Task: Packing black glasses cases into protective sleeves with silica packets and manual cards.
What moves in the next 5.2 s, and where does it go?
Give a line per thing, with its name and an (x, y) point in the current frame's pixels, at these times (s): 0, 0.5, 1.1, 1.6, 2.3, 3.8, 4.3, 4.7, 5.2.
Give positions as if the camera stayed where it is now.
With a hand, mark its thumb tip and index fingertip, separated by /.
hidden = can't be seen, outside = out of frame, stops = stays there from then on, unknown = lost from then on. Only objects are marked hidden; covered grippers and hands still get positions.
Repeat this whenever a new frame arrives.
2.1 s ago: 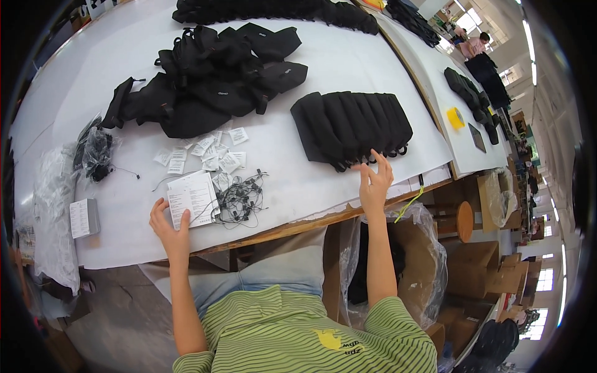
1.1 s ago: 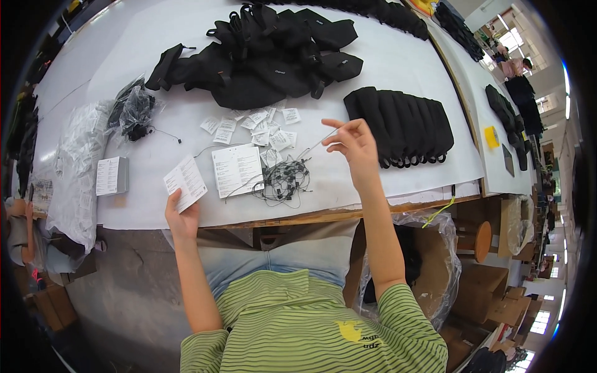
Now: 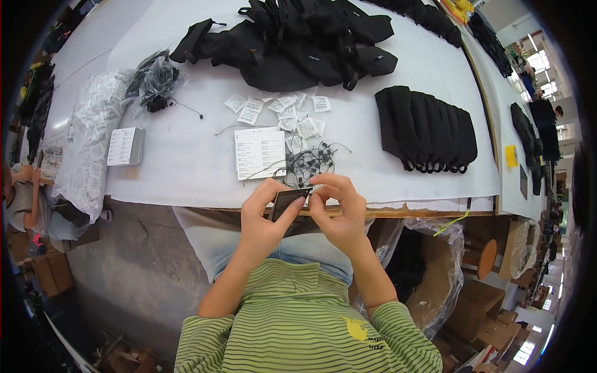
black and white hang tag card: (289, 201) (288, 202) (294, 202) (289, 229) (299, 206) (307, 186) (306, 191) (326, 195) (350, 199)
black tag string: (312, 190) (308, 190) (310, 191) (299, 206) (316, 204) (307, 194) (304, 202) (309, 200) (338, 198)
black zippered glasses pouch: (235, 45) (235, 45) (235, 45) (235, 45) (236, 46) (274, 146) (275, 149) (276, 147) (295, 160)
left hand: (300, 201)/(292, 199) (297, 200)/(293, 196) (295, 203)/(298, 191) (292, 205)/(294, 208) (267, 77)/(257, 74) (291, 201)/(290, 198) (297, 207)/(295, 204) (303, 204)/(303, 199) (275, 148)/(308, 140)
right hand: (313, 198)/(315, 178) (307, 197)/(306, 179) (311, 195)/(314, 181) (303, 210)/(306, 207) (314, 209)/(315, 207) (325, 196)/(327, 191) (312, 202)/(311, 201) (314, 200)/(317, 200) (356, 199)/(356, 200)

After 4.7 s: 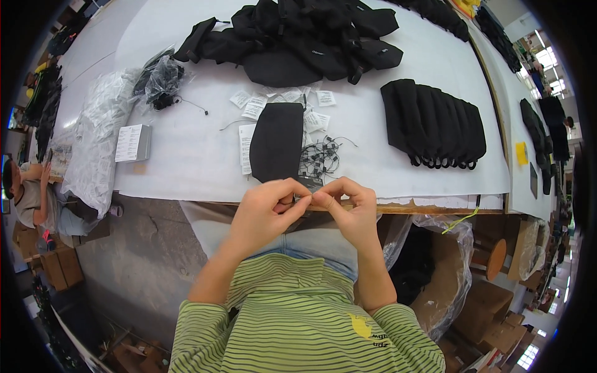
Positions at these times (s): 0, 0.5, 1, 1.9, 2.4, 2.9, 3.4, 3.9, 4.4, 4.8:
black and white hang tag card: (328, 189) (352, 194) (344, 188) (349, 203) (424, 180) (400, 161) hidden hidden hidden hidden
black tag string: (311, 195) (340, 192) (325, 196) (355, 178) (384, 189) (376, 201) hidden hidden hidden hidden
black zippered glasses pouch: (277, 142) (300, 156) (283, 152) (302, 152) (313, 203) (323, 232) (314, 257) (301, 250) (335, 204) (288, 183)
left hand: (305, 198)/(304, 193) (279, 143)/(312, 135) (260, 141)/(268, 132) (280, 147)/(285, 140) (279, 201)/(281, 191) (290, 235)/(293, 226) (299, 255)/(300, 245) (309, 121)/(303, 108) (315, 188)/(309, 164) (284, 170)/(282, 157)
right hand: (316, 195)/(319, 195) (358, 194)/(359, 195) (339, 206)/(346, 195) (337, 210)/(347, 185) (424, 186)/(414, 181) (392, 166)/(382, 188) (311, 250)/(320, 246) (323, 266)/(329, 255) (351, 223)/(354, 215) (329, 213)/(336, 197)

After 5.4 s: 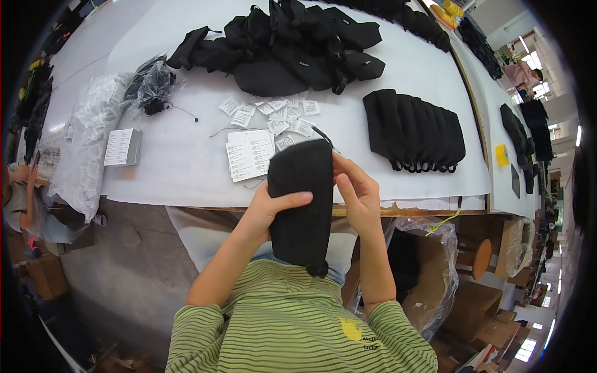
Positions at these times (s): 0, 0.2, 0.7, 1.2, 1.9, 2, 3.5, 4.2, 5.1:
black zippered glasses pouch: (301, 205) (305, 213) (265, 176) (288, 173) (316, 185) (319, 187) (383, 121) stops
black and white hang tag card: hidden hidden hidden hidden hidden hidden (238, 157) (225, 151) (282, 182)
black tag string: hidden hidden hidden hidden hidden hidden hidden (344, 140) (302, 164)
left hand: (305, 192)/(305, 175) (316, 202)/(316, 185) (263, 152)/(273, 152) (259, 159)/(278, 155) (283, 173)/(288, 166) (284, 173)/(288, 170) (222, 158)/(201, 139) (228, 158)/(215, 158) (293, 174)/(287, 172)
right hand: (336, 175)/(330, 153) (341, 166)/(343, 157) (304, 227)/(307, 223) (312, 214)/(289, 199) (365, 176)/(358, 169) (366, 175)/(358, 171) (415, 168)/(423, 159) (375, 117)/(374, 120) (303, 171)/(310, 153)

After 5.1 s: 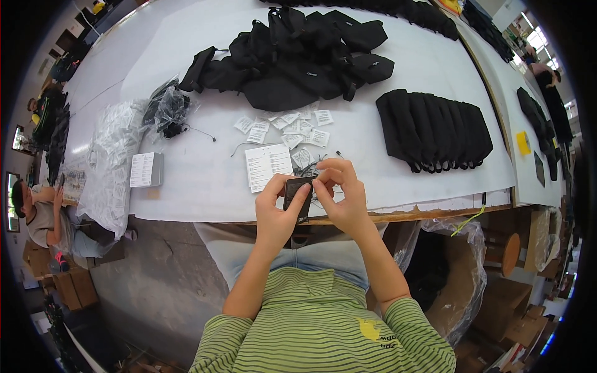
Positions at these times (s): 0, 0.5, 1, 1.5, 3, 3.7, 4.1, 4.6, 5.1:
black and white hang tag card: (298, 196) (297, 192) (305, 205) (342, 163) (286, 196) (290, 216) (292, 229) (292, 224) (310, 193)
black tag string: (314, 177) (315, 182) (311, 186) (357, 149) (281, 191) (289, 204) (288, 230) (301, 209) (306, 203)
black zippered glasses pouch: (222, 75) (222, 75) (222, 75) (222, 74) (256, 158) (256, 163) (256, 168) (268, 174) (266, 173)
left hand: (307, 187)/(301, 186) (303, 192)/(302, 183) (305, 181)/(305, 183) (263, 76)/(255, 81) (245, 194)/(244, 194) (284, 208)/(281, 205) (288, 231)/(279, 219) (265, 174)/(283, 169) (245, 176)/(243, 167)
right hand: (316, 184)/(321, 166) (315, 186)/(318, 176) (315, 189)/(319, 186) (358, 151)/(357, 155) (294, 192)/(296, 189) (293, 204)/(296, 204) (290, 238)/(300, 236) (319, 215)/(323, 218) (322, 210)/(328, 215)

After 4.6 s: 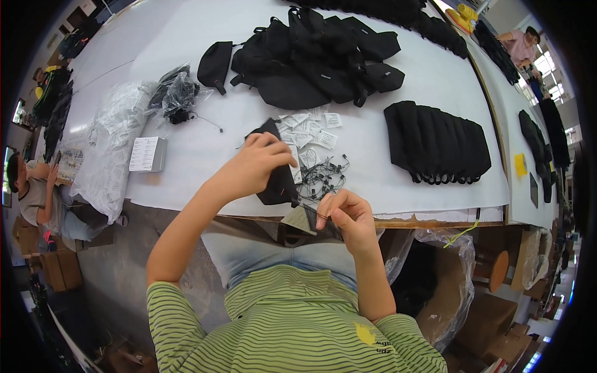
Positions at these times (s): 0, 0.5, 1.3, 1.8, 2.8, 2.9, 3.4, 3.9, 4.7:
black and white hang tag card: (300, 221) (321, 192) (302, 196) (306, 195) (371, 201) (371, 205) (412, 190) (374, 183) hidden
black tag string: (311, 207) (316, 201) hidden hidden (345, 188) (346, 194) (368, 195) (363, 220) hidden
black zippered glasses pouch: (275, 170) (273, 168) (272, 168) (277, 165) (274, 176) (275, 178) (290, 189) (316, 264) (329, 200)
left hand: (272, 169)/(292, 166) (252, 169)/(251, 160) (251, 171)/(251, 159) (258, 161)/(258, 152) (258, 177)/(255, 170) (259, 179)/(255, 172) (268, 195)/(266, 189) (301, 268)/(296, 257) (317, 210)/(324, 203)
right hand: (328, 214)/(331, 217) (332, 209)/(336, 215) (325, 212)/(330, 193) (295, 202)/(311, 172) (356, 206)/(363, 184) (359, 207)/(363, 192) (413, 190)/(409, 189) (389, 174)/(378, 173) (334, 205)/(339, 195)

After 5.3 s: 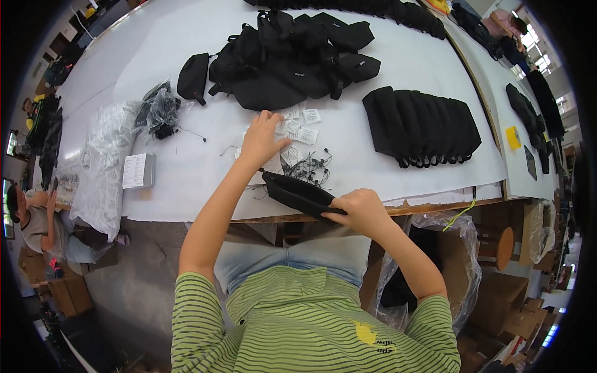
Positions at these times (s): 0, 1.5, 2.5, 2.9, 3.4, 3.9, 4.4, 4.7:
black zippered glasses pouch: (300, 196) (306, 179) (313, 201) (284, 174) (268, 158) (293, 194) (316, 217) (342, 221)
left hand: (284, 131)/(279, 120) (297, 181)/(293, 163) (316, 206)/(318, 194) (283, 170)/(294, 167) (256, 161)/(269, 157) (257, 190)/(241, 162) (280, 208)/(284, 204) (316, 208)/(319, 194)
right hand: (329, 215)/(337, 209) (328, 193)/(337, 189) (340, 157)/(344, 144) (313, 203)/(321, 197) (306, 221)/(303, 191) (340, 201)/(341, 174) (350, 210)/(345, 199) (365, 231)/(353, 204)

